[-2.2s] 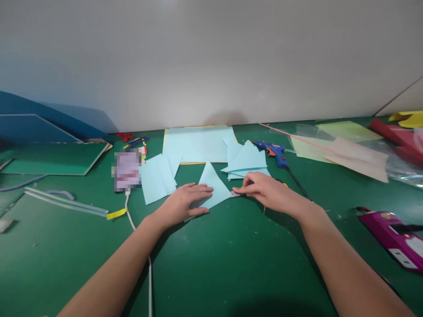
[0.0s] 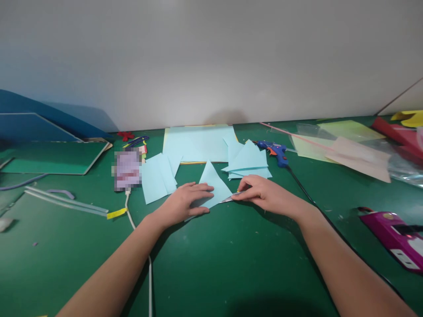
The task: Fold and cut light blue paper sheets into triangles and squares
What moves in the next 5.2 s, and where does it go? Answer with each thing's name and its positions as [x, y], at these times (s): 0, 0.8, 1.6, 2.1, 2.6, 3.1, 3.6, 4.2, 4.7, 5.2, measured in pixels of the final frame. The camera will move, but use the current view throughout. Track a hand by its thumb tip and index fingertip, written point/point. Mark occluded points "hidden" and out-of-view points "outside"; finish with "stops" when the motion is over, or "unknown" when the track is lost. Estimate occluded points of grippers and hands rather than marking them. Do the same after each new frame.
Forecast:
light blue folded paper sheet: [211, 187] [212, 187] [212, 188] [211, 188] [212, 187] [211, 187] [212, 192] [214, 201] [214, 202] [213, 205]
yellow utility knife: [248, 195] [239, 200] [230, 205] [222, 209] [217, 212] [215, 213] [225, 221] [226, 225] stops
left hand: [210, 211]/[216, 198] [203, 199]/[215, 198] [204, 199]/[216, 198] [205, 200]/[216, 198] [206, 199]/[215, 199] [206, 200]/[214, 199] [210, 215]/[216, 199] [206, 211]/[216, 196] [210, 216]/[216, 193] [211, 221]/[214, 189]
right hand: [243, 196]/[229, 201] [237, 201]/[224, 206] [232, 205]/[219, 211] [225, 211]/[213, 217] [219, 214]/[208, 219] [219, 216]/[206, 220] [228, 210]/[226, 217] [224, 195]/[206, 182] [230, 193]/[207, 181] [231, 198]/[212, 184]

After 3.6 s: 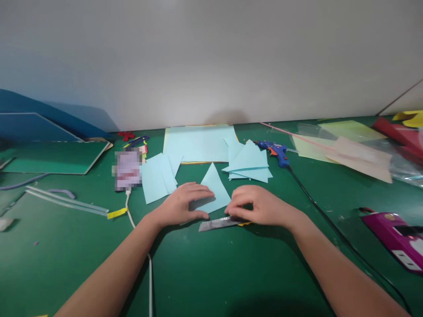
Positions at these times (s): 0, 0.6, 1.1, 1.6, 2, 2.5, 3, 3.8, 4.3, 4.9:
light blue folded paper sheet: [212, 192] [214, 202] [214, 202] [213, 205] [213, 201] [211, 201] [215, 196] [203, 194] [204, 169] [205, 169]
yellow utility knife: [226, 222] [227, 226] [227, 226] [227, 226] [227, 226] [227, 226] [227, 226] [236, 229] [269, 184] [264, 173]
light blue rectangular paper strip: hidden hidden hidden hidden [191, 177] [162, 164] [157, 164] stops
left hand: [210, 216]/[217, 199] [206, 211]/[217, 197] [210, 217]/[217, 194] [211, 221]/[215, 190] [184, 180]/[185, 168] [174, 176]/[181, 174] [182, 176]/[179, 171] [185, 178]/[186, 180] [180, 175]/[183, 173] [178, 176]/[186, 178]
right hand: [228, 210]/[226, 217] [224, 195]/[206, 183] [231, 193]/[208, 181] [232, 199]/[212, 184] [231, 189]/[217, 185] [236, 192]/[223, 197] [242, 187]/[228, 191] [236, 222]/[233, 211] [260, 186]/[265, 184] [258, 172]/[266, 171]

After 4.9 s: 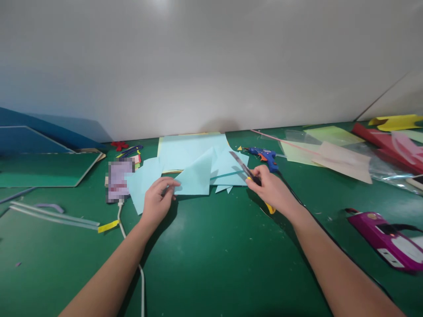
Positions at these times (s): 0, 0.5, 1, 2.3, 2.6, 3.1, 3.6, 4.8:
light blue folded paper sheet: [198, 178] [201, 176] [214, 187] [206, 214] [204, 214] [204, 216] [205, 212] [211, 202]
yellow utility knife: [253, 180] [270, 187] stops
left hand: [172, 186]/[179, 187] [175, 186]/[182, 187] [195, 201]/[195, 196] [188, 201]/[197, 194] [185, 202]/[197, 195] [195, 204]/[200, 198] [196, 206]/[205, 206] [205, 207]/[196, 203]
right hand: [248, 179]/[256, 177] [260, 181]/[267, 180] [219, 195]/[218, 196] [224, 208]/[214, 200] [235, 231]/[213, 204] [221, 218]/[218, 218] [217, 211]/[225, 212] [209, 209]/[208, 203]

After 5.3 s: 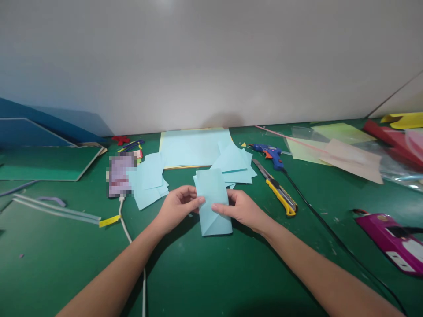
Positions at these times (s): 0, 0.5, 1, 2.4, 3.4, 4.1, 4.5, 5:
light blue folded paper sheet: [213, 203] [217, 206] [215, 212] [211, 220] [199, 211] [201, 207] [211, 205] [211, 203]
left hand: [208, 200]/[199, 198] [211, 207]/[207, 199] [212, 205]/[206, 200] [205, 191]/[192, 205] [188, 189]/[187, 185] [194, 188]/[192, 184] [200, 198]/[200, 181] [201, 198]/[199, 193]
right hand: [210, 207]/[209, 201] [211, 202]/[210, 198] [212, 194]/[210, 196] [210, 197]/[211, 195] [209, 218]/[191, 221] [211, 201]/[215, 185] [210, 200]/[224, 190] [212, 198]/[225, 189]

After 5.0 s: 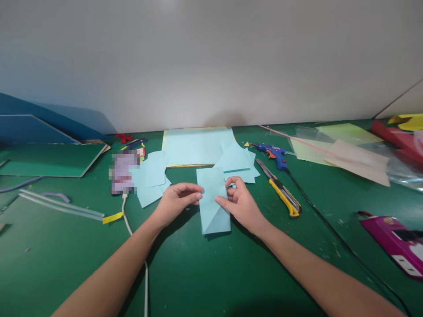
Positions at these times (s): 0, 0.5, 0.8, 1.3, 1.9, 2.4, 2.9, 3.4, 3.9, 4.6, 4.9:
light blue folded paper sheet: [213, 202] [206, 200] [204, 202] stops
left hand: [204, 196]/[201, 192] [195, 194]/[198, 195] [194, 195]/[200, 197] [193, 195]/[201, 198] [193, 195]/[199, 198] [195, 197]/[201, 198] [197, 202]/[202, 199] [196, 210]/[203, 201] [197, 210]/[202, 201] [199, 212]/[202, 202] [206, 216]/[201, 201]
right hand: [215, 197]/[228, 188] [215, 199]/[215, 192] [207, 220]/[200, 219] [206, 226]/[197, 224] [207, 226]/[197, 225] [207, 227]/[197, 225] [206, 227]/[197, 225] [207, 226]/[198, 225] [213, 207]/[212, 199] stops

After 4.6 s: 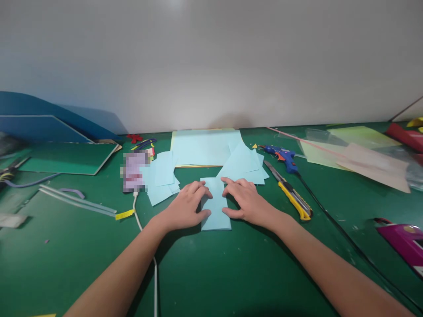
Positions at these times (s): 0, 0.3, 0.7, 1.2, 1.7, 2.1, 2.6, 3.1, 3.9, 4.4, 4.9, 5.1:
light blue folded paper sheet: [215, 203] [215, 204] [215, 204] [214, 204] [214, 204] [210, 217] [213, 239] [210, 221] [215, 216] [217, 212] stops
left hand: [209, 211]/[211, 201] [216, 216]/[211, 200] [215, 216]/[210, 200] [215, 216]/[210, 200] [213, 216]/[211, 191] [212, 197]/[209, 194] [211, 198]/[212, 198] [202, 185]/[202, 184] [216, 201]/[215, 199] [218, 198]/[212, 191] [216, 199]/[213, 192] [217, 199]/[211, 198]
right hand: [224, 208]/[225, 200] [222, 209]/[224, 199] [221, 210]/[229, 213] [221, 229]/[240, 235] [225, 201]/[217, 196] [227, 210]/[210, 214] [222, 219]/[212, 227] [223, 220]/[211, 225] [220, 208]/[235, 216] [224, 200]/[226, 204] stops

